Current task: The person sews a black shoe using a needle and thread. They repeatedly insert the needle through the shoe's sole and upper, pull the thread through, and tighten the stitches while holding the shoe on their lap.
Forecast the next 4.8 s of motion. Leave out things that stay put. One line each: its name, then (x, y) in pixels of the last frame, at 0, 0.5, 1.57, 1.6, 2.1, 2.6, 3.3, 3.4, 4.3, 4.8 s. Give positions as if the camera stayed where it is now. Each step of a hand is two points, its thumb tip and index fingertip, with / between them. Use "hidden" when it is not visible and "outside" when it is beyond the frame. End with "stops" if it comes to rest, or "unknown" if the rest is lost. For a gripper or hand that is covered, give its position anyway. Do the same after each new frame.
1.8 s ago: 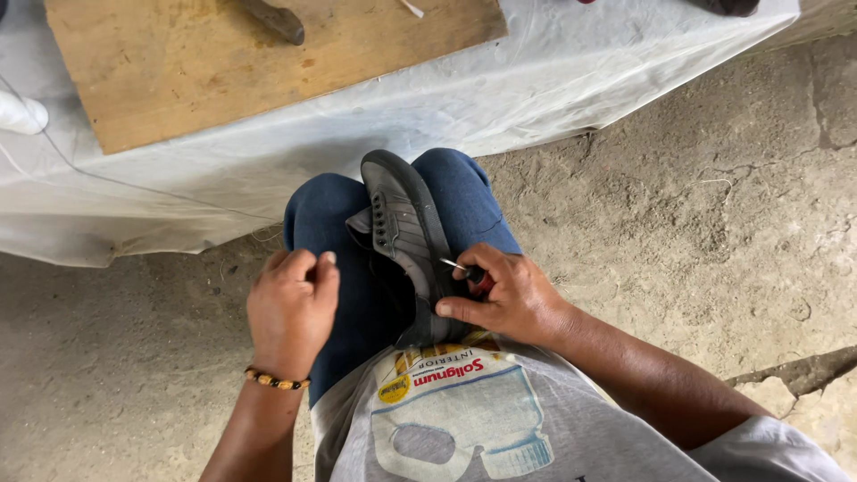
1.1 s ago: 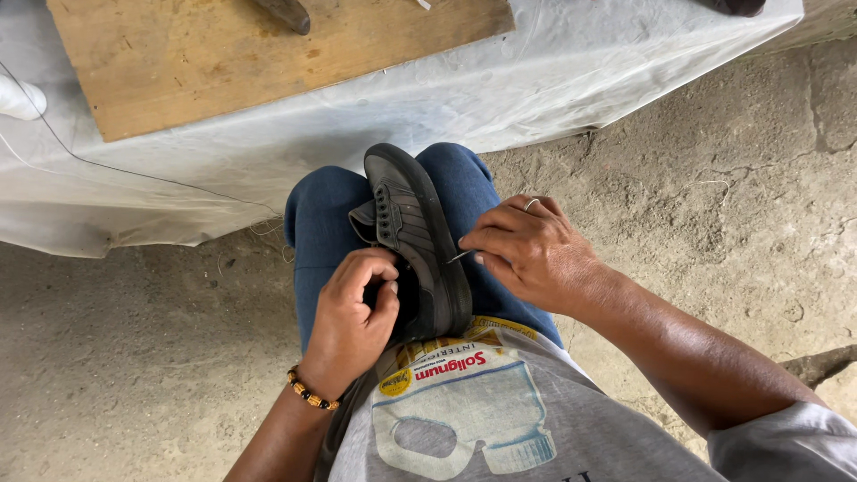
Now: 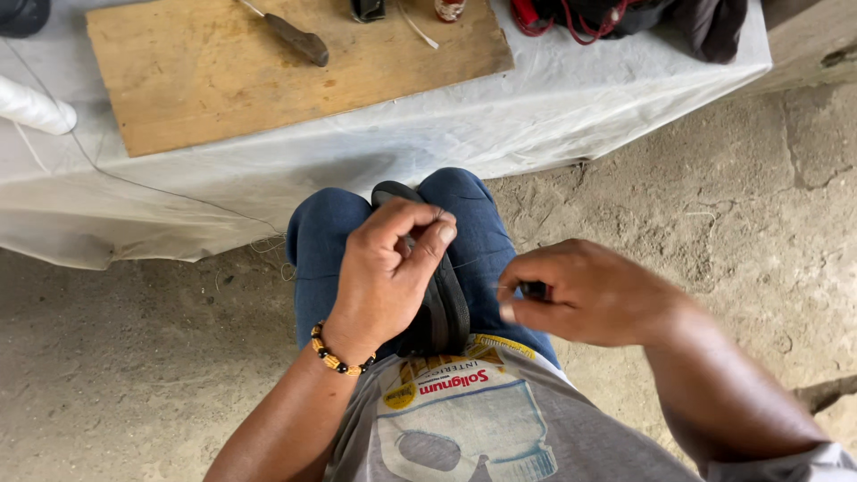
black sneaker: (437, 288) (437, 288) (416, 266) (416, 266) (415, 264) (418, 263) (419, 262) (420, 262) (420, 252) (420, 252)
red-handled stitching awl: (533, 289) (514, 227) (459, 263) (459, 261) (510, 300) (481, 284) (477, 281) (483, 278) (482, 293) (474, 289)
black sewing thread: (475, 254) (456, 254) (286, 240) (286, 240) (306, 275) (290, 235) (290, 230) (292, 231) (328, 271) (328, 271)
left hand: (449, 228)/(451, 228) (439, 247)/(435, 223) (393, 295)/(393, 277) (395, 296)/(394, 278) (385, 305)/(381, 319) (405, 299)/(388, 289) (381, 282)/(354, 296) (381, 284)/(359, 290) (448, 308)/(449, 291) (439, 312)/(440, 294)
right hand: (501, 309)/(503, 312) (479, 235)/(470, 227) (461, 262)/(447, 255) (458, 261)/(449, 255) (486, 266)/(473, 278) (440, 306)/(474, 292) (439, 301)/(474, 295) (447, 300)/(471, 291) (479, 301)/(460, 282) (480, 294)/(459, 281)

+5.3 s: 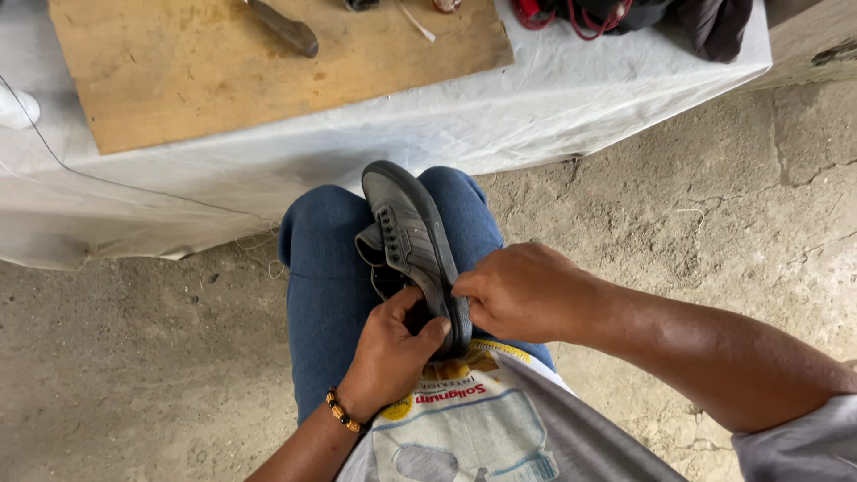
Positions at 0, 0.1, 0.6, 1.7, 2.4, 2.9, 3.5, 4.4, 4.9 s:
red-handled stitching awl: hidden hidden hidden (461, 279) (457, 282) (471, 282) (514, 282) (465, 272) (465, 278)
black sewing thread: (319, 277) (319, 277) (319, 277) (304, 273) (305, 289) (319, 290) (467, 277) (279, 237) (302, 286)
left hand: (440, 321)/(443, 315) (439, 318)/(430, 323) (434, 316)/(436, 315) (403, 289)/(408, 273) (410, 315)/(418, 319) (413, 309)/(434, 294) (410, 299)/(399, 314) (357, 288)/(345, 269) (395, 298)/(391, 279)
right hand: (475, 299)/(471, 302) (473, 297)/(475, 301) (464, 301)/(467, 297) (464, 288)/(460, 286) (460, 287)/(472, 280) (457, 284)/(468, 282) (500, 263)/(498, 281) (465, 274)/(459, 263) (470, 277)/(463, 272)

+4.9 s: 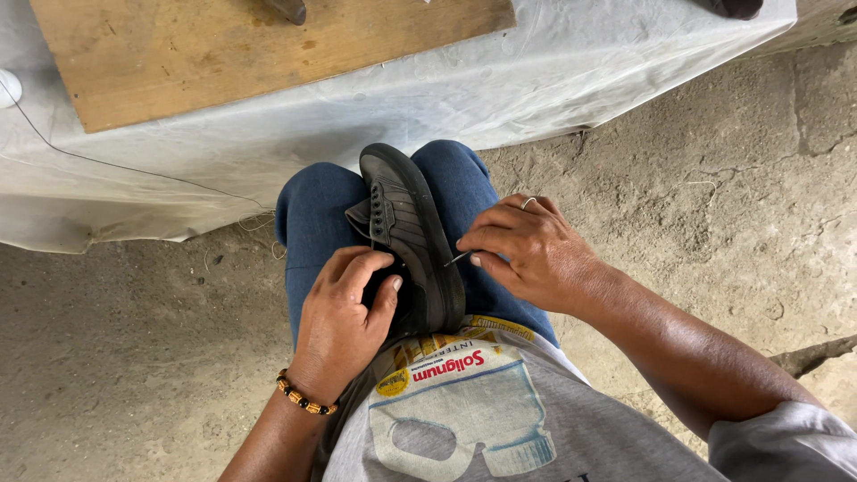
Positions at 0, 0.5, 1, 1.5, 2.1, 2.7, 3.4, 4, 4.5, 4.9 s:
black sneaker: (410, 236) (410, 237) (401, 220) (410, 277) (410, 277) (410, 277) (410, 277) (409, 240) stops
red-handled stitching awl: (466, 256) (472, 257) (543, 270) (588, 276) (521, 221) (593, 199) (484, 259) (479, 268) (466, 268) (470, 269)
black sewing thread: (300, 266) (305, 266) (479, 243) (501, 225) (439, 212) (478, 199) (464, 199) (466, 195) stops
left hand: (395, 278)/(390, 259) (406, 274)/(403, 254) (448, 269)/(451, 242) (453, 233)/(464, 223) (392, 199)/(397, 181) (453, 212)/(458, 144) (386, 284)/(367, 300) (403, 293)/(407, 271) (400, 284)/(383, 273) (370, 264)/(342, 264)
right hand: (471, 255)/(464, 250) (469, 260)/(463, 254) (549, 259)/(512, 259) (567, 299)/(520, 276) (476, 229)/(471, 218) (537, 186)/(541, 203) (462, 269)/(470, 284) (435, 286)/(459, 239) (424, 288)/(462, 273) (427, 290)/(466, 277)

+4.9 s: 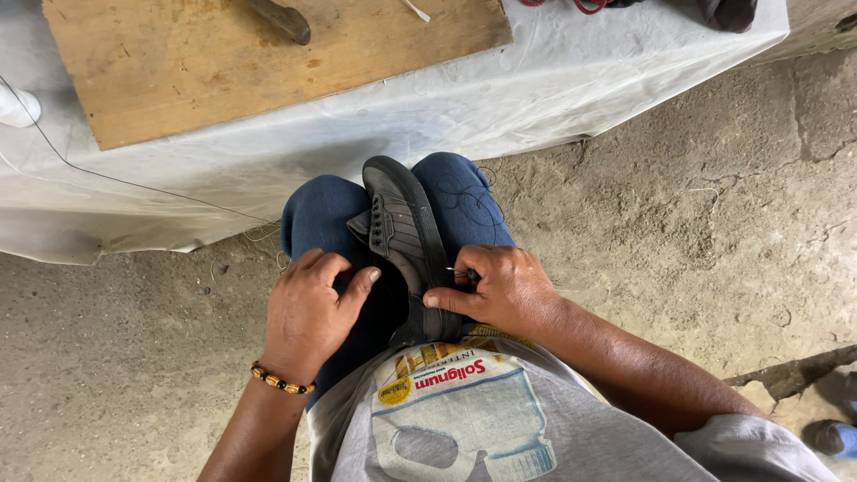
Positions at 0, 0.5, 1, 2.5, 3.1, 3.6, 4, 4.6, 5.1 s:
red-handled stitching awl: (470, 277) (466, 273) (524, 235) hidden (466, 279) (470, 274) (478, 267) (485, 269) (489, 266)
black sewing thread: (463, 198) (462, 199) (463, 192) (463, 192) (463, 192) (463, 192) (310, 265) (314, 266) (318, 274)
left hand: (372, 273)/(345, 273) (358, 257)/(339, 276) (342, 260)/(326, 250) (450, 310)/(450, 299) (439, 313)/(427, 317) (442, 307)/(443, 303) (381, 291)/(389, 282) (387, 286)/(391, 282) (419, 302)/(422, 278)
right hand: (428, 297)/(466, 285) (428, 293)/(463, 284) (480, 237)/(494, 212) (477, 279)/(459, 279) (467, 284)/(462, 290) (473, 286)/(470, 285) (475, 278)/(473, 268) (481, 277)/(470, 265) (486, 277)/(480, 266)

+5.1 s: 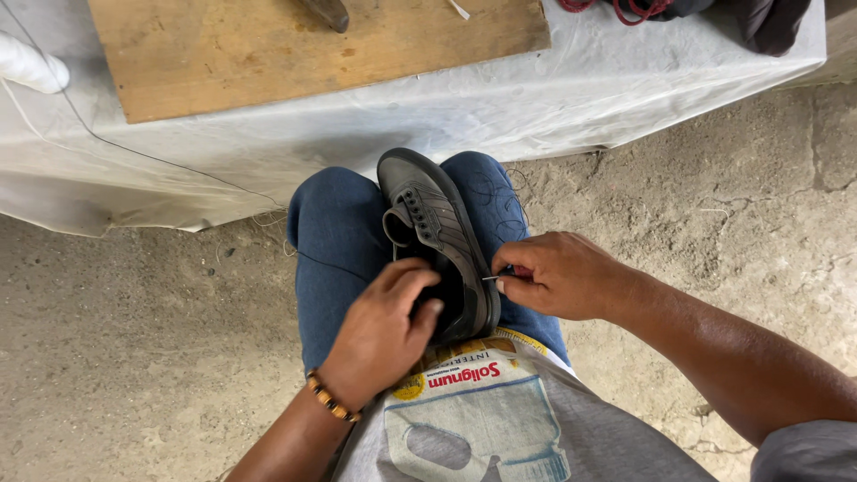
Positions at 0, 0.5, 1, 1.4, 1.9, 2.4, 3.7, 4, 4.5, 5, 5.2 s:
black sneaker: (439, 241) (441, 251) (436, 245) (434, 244) (435, 245) (444, 247) (433, 250) (436, 258) stops
red-handled stitching awl: (506, 273) (502, 282) (486, 282) (484, 283) (513, 264) (551, 276) (502, 279) (501, 289) (493, 276) (495, 284) (498, 284)
black sewing thread: (335, 268) (409, 297) (332, 270) (341, 270) (341, 271) (505, 269) (486, 224) (495, 219) (487, 210) (478, 202) (482, 203)
left hand: (435, 303)/(440, 280) (395, 290)/(398, 285) (436, 287)/(447, 281) (446, 296)/(461, 284) (441, 291)/(454, 277) (440, 291)/(451, 275) (432, 296)/(442, 281) (448, 304)/(451, 291) (443, 307)/(448, 291) (441, 305)/(447, 290) (430, 304)/(437, 283)
right hand: (502, 284)/(497, 272) (496, 292)/(492, 280) (488, 282)/(477, 269) (488, 286)/(491, 277) (475, 293)/(515, 268) (542, 262)/(536, 275) (497, 284)/(486, 266) (492, 296)/(480, 277) (500, 279)/(488, 268) (492, 288)/(477, 273) (504, 287)/(496, 277)

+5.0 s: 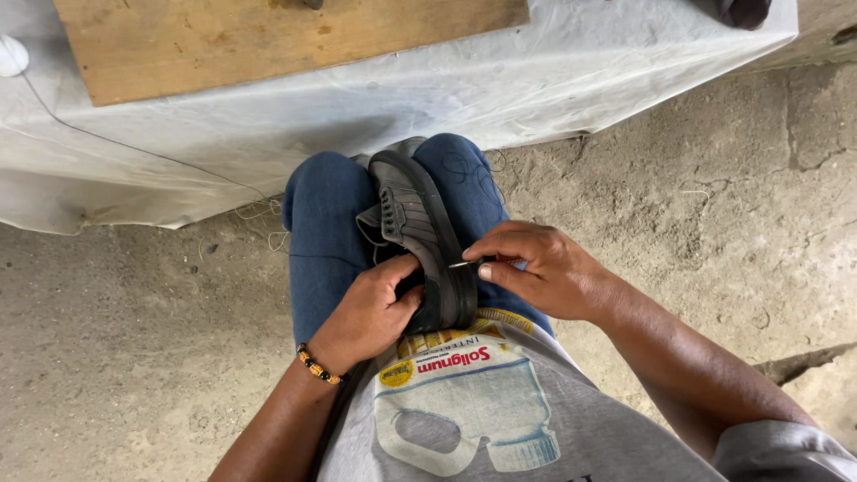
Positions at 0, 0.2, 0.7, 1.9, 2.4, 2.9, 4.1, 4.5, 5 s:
black sneaker: (420, 238) (422, 238) (422, 238) (446, 269) (446, 269) (446, 269) (446, 269) (423, 242) (422, 239)
red-handled stitching awl: (482, 261) (486, 261) (483, 264) (569, 240) (504, 225) (573, 202) (677, 148) (484, 251) (506, 255)
black sewing thread: (463, 181) (468, 181) (465, 179) (500, 236) (454, 217) (503, 217) (491, 192) (308, 260) (321, 258)
left hand: (430, 286)/(435, 272) (418, 285)/(424, 264) (400, 270)/(407, 239) (479, 180)/(485, 169) (429, 159)/(435, 146) (470, 234)/(477, 233) (385, 226)/(385, 212) (406, 287)/(410, 274) (375, 302)/(349, 330)
right hand: (480, 265)/(464, 251) (491, 265)/(483, 255) (491, 265)/(480, 258) (543, 262)/(524, 235) (475, 239)/(468, 237) (553, 187)/(542, 183) (680, 111)/(649, 110) (479, 251)/(450, 236) (478, 261)/(463, 233)

